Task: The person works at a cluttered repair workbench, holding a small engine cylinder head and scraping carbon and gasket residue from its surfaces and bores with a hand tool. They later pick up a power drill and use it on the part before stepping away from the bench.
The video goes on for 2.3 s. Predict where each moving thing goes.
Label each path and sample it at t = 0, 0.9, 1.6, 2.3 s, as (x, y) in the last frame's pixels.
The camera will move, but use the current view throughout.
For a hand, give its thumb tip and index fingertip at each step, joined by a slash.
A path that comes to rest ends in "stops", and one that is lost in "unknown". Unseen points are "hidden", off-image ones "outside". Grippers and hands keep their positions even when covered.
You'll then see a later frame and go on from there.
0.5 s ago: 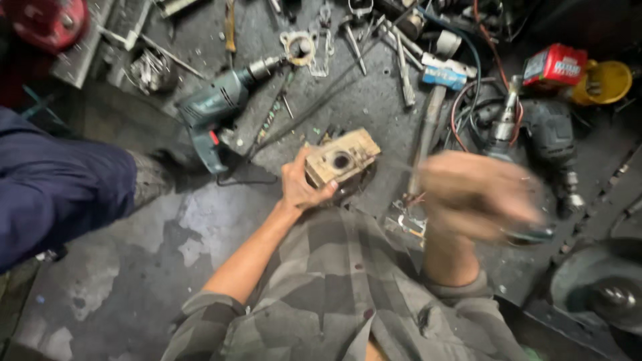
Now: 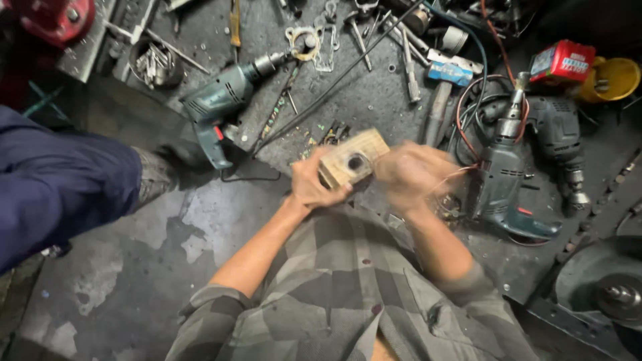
small engine cylinder head: (352, 162) (339, 153) (340, 153) (355, 149)
thin metal hand scraper: (392, 158) (361, 152) (373, 166) (413, 183)
left hand: (346, 182)/(333, 148) (333, 162)/(314, 141) (335, 161)/(315, 140) (328, 139)/(312, 127)
right hand: (427, 155)/(414, 171) (414, 159)/(407, 169) (425, 193)/(411, 191) (487, 191)/(470, 200)

